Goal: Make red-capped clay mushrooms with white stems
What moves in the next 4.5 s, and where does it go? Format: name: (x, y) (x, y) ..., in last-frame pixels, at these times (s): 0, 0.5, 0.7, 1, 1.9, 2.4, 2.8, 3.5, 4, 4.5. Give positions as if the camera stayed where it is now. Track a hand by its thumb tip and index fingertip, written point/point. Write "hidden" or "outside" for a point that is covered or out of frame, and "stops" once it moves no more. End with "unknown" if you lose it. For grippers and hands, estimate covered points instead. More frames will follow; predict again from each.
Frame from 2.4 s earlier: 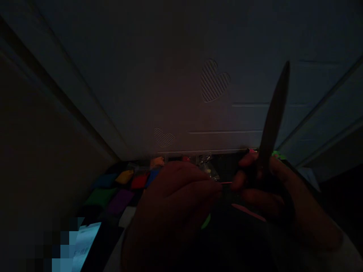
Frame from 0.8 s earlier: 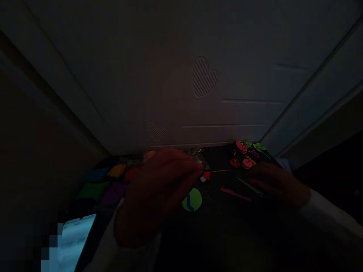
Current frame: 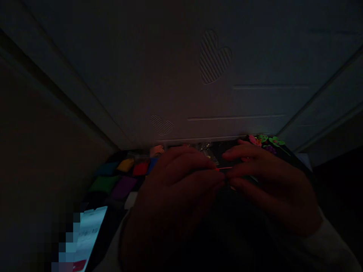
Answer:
tiny dark clay piece: (226, 178) (229, 174) (227, 172) (224, 170) hidden hidden hidden hidden hidden hidden
left hand: (216, 181)/(225, 179) (219, 179)/(224, 174) (217, 177)/(224, 175) (211, 171)/(219, 170) (212, 168)/(217, 166) (212, 160)/(209, 162) (183, 167)/(179, 168) (188, 185)/(188, 178) (187, 185)/(188, 180) (178, 180)/(180, 175)
right hand: (230, 181)/(226, 180) (233, 173)/(228, 170) (233, 174)/(227, 171) (232, 172)/(227, 170) (236, 172)/(232, 169) (251, 158)/(245, 161) (228, 195)/(227, 196) (225, 203)/(224, 204) stops

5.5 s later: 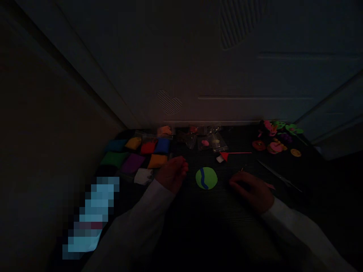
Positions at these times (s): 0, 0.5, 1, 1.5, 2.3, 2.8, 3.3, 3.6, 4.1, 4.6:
right hand: (231, 184)/(230, 184) (232, 183)/(230, 184) (230, 183)/(228, 183) (228, 187)/(221, 177) (237, 184)/(231, 180) (236, 191)/(227, 180) (238, 188)/(230, 181) (235, 184)/(232, 181) (230, 182)/(228, 183) (231, 182)/(228, 182)

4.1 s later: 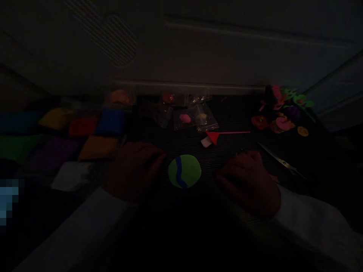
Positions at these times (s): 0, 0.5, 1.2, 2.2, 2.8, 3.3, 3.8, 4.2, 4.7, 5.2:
right hand: (219, 175)/(216, 176) (219, 176)/(216, 175) (233, 176)/(222, 173) (227, 187)/(215, 176) (229, 190)/(216, 181) (233, 183)/(221, 174) (230, 183)/(219, 174) stops

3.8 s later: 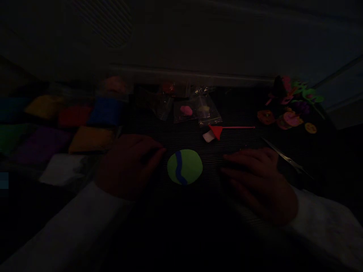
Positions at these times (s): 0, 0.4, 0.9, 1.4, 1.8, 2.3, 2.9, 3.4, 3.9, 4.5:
right hand: (232, 180)/(221, 171) (230, 182)/(220, 174) (232, 183)/(221, 179) (232, 181)/(223, 172) (229, 186)/(220, 179) (226, 191)/(214, 177) (225, 191)/(214, 177) (224, 191)/(213, 175) (225, 190)/(215, 171) (229, 199)/(215, 183)

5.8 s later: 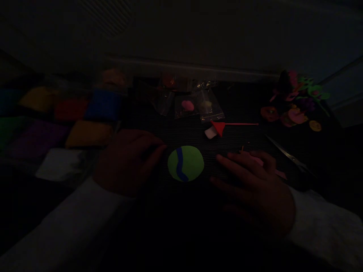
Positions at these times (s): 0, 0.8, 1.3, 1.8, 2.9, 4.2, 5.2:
right hand: (222, 200)/(213, 179) (223, 204)/(214, 177) (223, 204)/(214, 178) (232, 193)/(221, 170) (220, 220)/(212, 176) (253, 162)/(245, 155) (257, 167)/(250, 160)

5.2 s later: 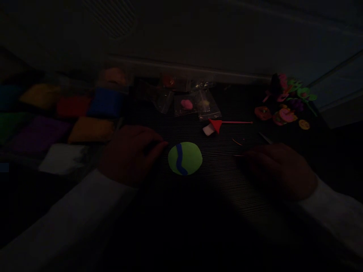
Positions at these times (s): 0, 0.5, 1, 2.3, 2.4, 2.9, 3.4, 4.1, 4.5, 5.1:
pink plastic sculpting knife: (251, 156) (235, 157) (235, 157) (250, 164) (250, 164) (257, 171) (257, 181) (255, 179) (259, 178) (266, 175)
left hand: (164, 141)/(161, 144) (165, 142)/(161, 143) (165, 142)/(160, 142) (163, 140)/(162, 138) (162, 140)/(163, 136) (174, 147)/(174, 143) (209, 196)/(216, 199) (212, 199)/(217, 204) (206, 190)/(210, 195) unknown
right hand: (251, 162)/(245, 156) (233, 163)/(224, 162) (231, 161)/(223, 161) (248, 172)/(237, 168) (249, 175)/(238, 172) (246, 180)/(242, 181) (235, 192)/(225, 203) (236, 195)/(230, 205) unknown

